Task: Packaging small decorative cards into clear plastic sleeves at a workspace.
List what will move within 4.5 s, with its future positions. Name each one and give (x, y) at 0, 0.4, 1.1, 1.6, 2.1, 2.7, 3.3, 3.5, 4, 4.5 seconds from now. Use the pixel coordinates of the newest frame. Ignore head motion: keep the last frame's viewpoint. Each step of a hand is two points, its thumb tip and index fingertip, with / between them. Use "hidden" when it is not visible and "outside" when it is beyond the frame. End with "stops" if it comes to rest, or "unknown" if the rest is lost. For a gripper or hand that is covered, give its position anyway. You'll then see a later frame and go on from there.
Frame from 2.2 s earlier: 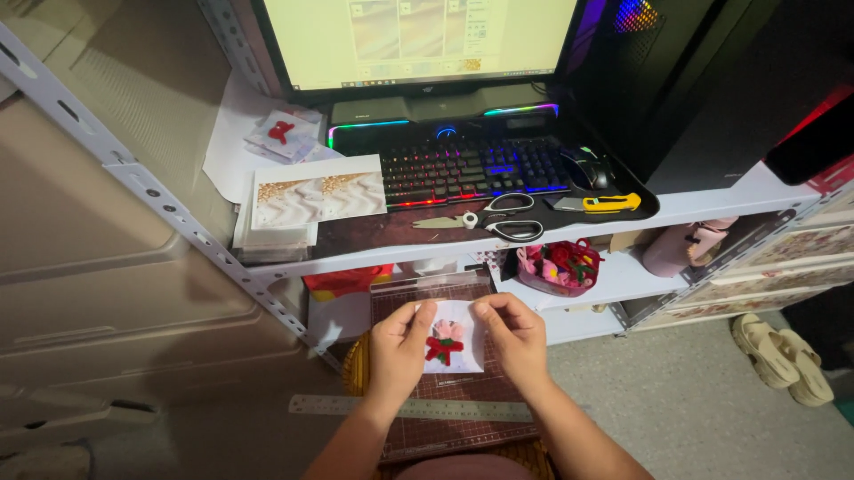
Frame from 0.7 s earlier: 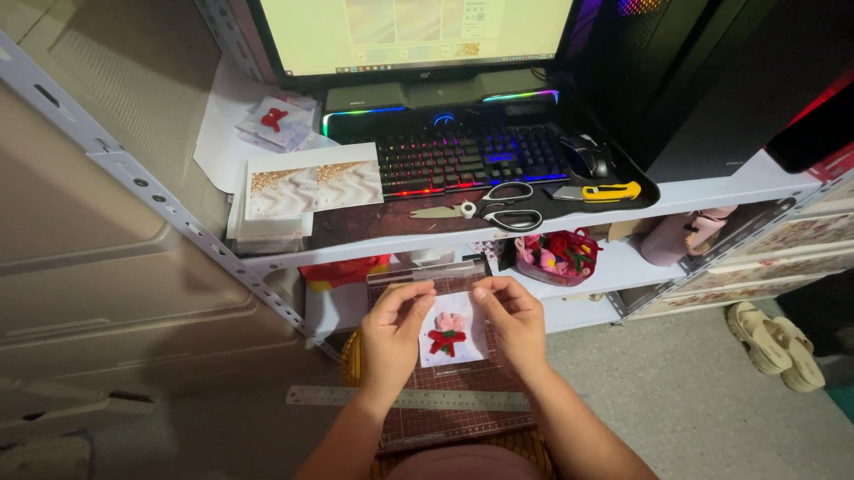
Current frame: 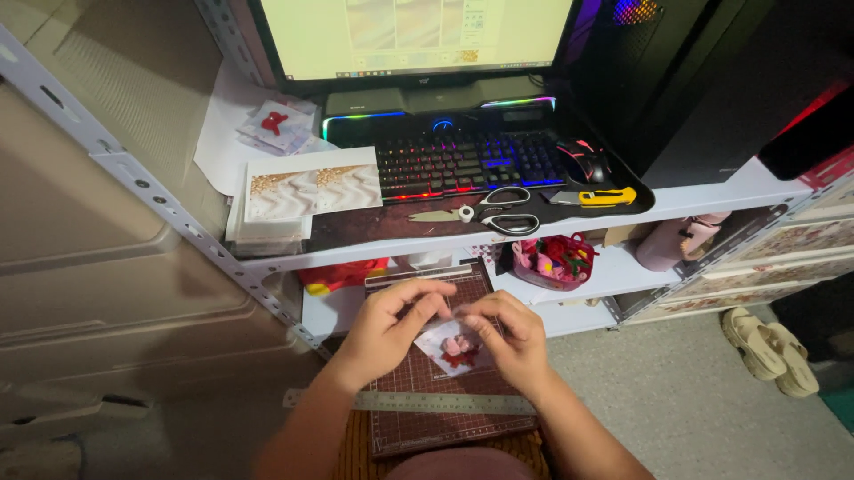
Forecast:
flower keychain card in clear sleeve: (454, 347) (456, 339) (463, 340) (460, 341) (451, 336) (476, 346) (454, 344) (458, 344) (460, 340) (448, 332)
left hand: (440, 302)/(454, 293) (469, 327)/(466, 326) (449, 307)/(450, 313) (473, 327)/(473, 328) (465, 327)/(461, 333) (377, 280)/(382, 289) (416, 333)/(409, 304) (434, 327)/(433, 302) (432, 316)/(432, 311) (422, 310)/(426, 309)
right hand: (466, 318)/(462, 313) (468, 324)/(468, 320) (476, 324)/(475, 323) (473, 328)/(473, 328) (471, 329)/(473, 330) (496, 315)/(492, 318) (480, 307)/(475, 309) (481, 306)/(476, 310) (478, 300)/(476, 302) (465, 311)/(471, 295)

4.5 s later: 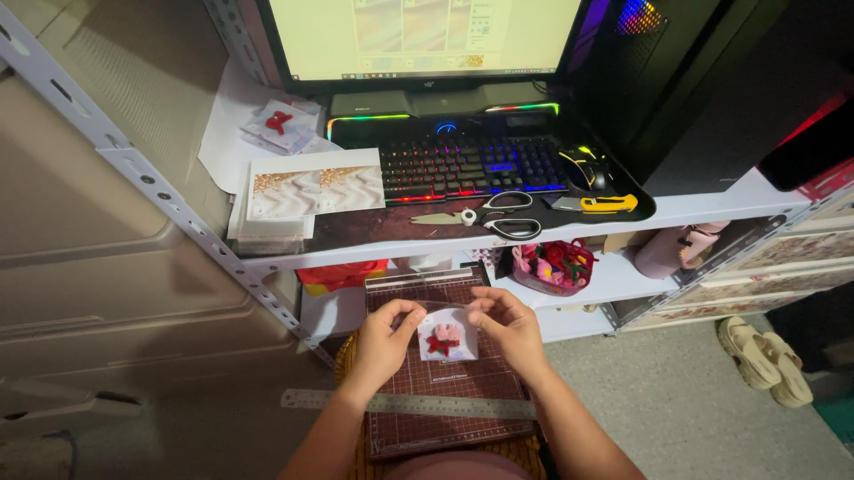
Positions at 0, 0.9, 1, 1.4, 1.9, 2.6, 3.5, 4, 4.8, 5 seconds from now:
flower keychain card in clear sleeve: (448, 335) (444, 318) (446, 297) (448, 348) stops
left hand: (423, 312)/(426, 311) (425, 309)/(426, 309) (425, 309)/(425, 310) (433, 382)/(427, 386) (437, 389)/(435, 387) (432, 382)/(427, 384) (433, 383)/(426, 387) (433, 380)/(425, 388) (438, 372)/(420, 349) (447, 376)/(415, 328)
right hand: (465, 314)/(471, 298) (471, 303)/(472, 301) (472, 304)/(473, 302) (475, 375)/(477, 377) (475, 385)/(472, 380) (473, 375)/(480, 376) (471, 374)/(478, 375) stops

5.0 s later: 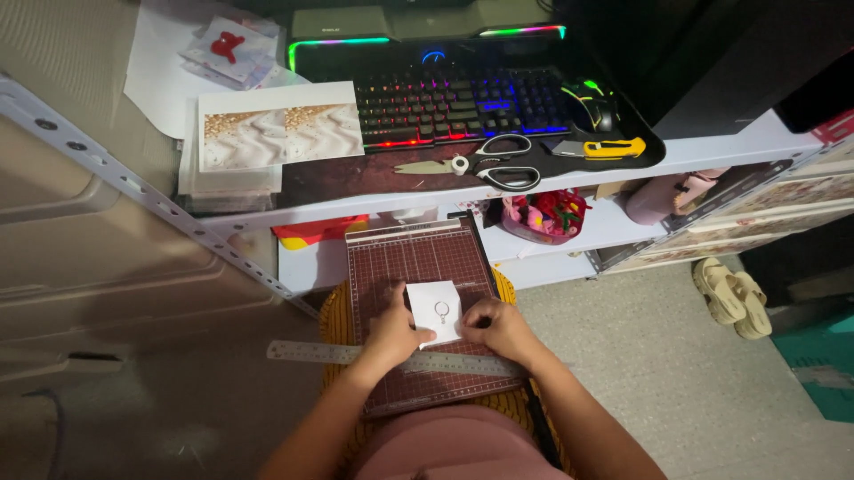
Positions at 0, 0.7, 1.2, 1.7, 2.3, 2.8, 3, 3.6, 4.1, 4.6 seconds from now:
flower keychain card in clear sleeve: (435, 312) (455, 291) (446, 291) (470, 311) (377, 244) (220, 100) (210, 55) (201, 53) stops
left hand: (435, 336)/(400, 287) (440, 323)/(412, 271) (425, 319)/(403, 275) (445, 320)/(445, 300) (343, 237)/(363, 233) (248, 123)/(234, 106) (235, 90)/(226, 60) (387, 265)/(393, 262) (366, 251)/(369, 242) (330, 163)/(304, 143)
right hand: (461, 333)/(465, 328) (460, 319)/(466, 296) (486, 313)/(478, 284) (487, 280)/(486, 290) (449, 300)/(443, 296) (418, 350)/(411, 330) (444, 348)/(418, 342) (416, 358)/(410, 343) (457, 299)/(452, 291) (524, 180)/(498, 166)

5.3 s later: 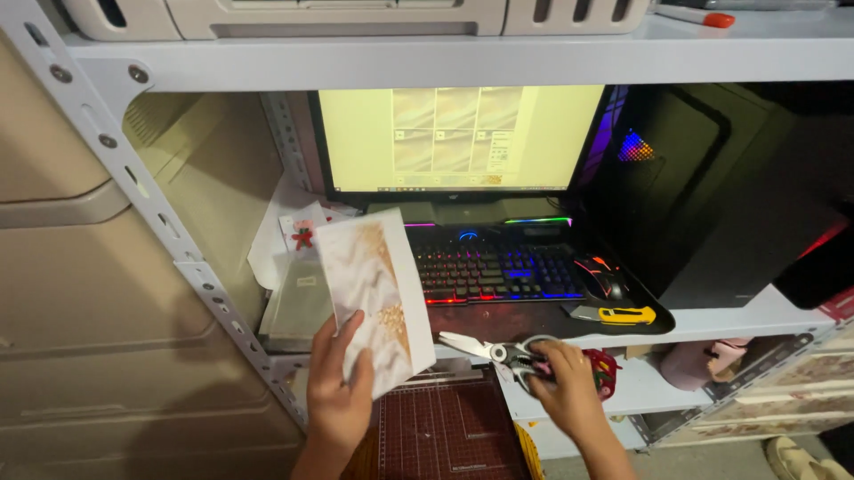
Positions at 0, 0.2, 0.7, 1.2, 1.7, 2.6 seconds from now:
white and gold printed sheet: (375, 300) (388, 286) (413, 278) (418, 287) stops
black and white scissors: (503, 353) (514, 394) (487, 449) (484, 442) stops
left hand: (367, 352)/(359, 319) (394, 366)/(361, 316) (424, 375)/(385, 301) (427, 387)/(389, 312) stops
right hand: (529, 380)/(530, 349) (513, 419)/(509, 393) (487, 441)/(466, 459) (494, 452)/(463, 477) outside (490, 476)/outside

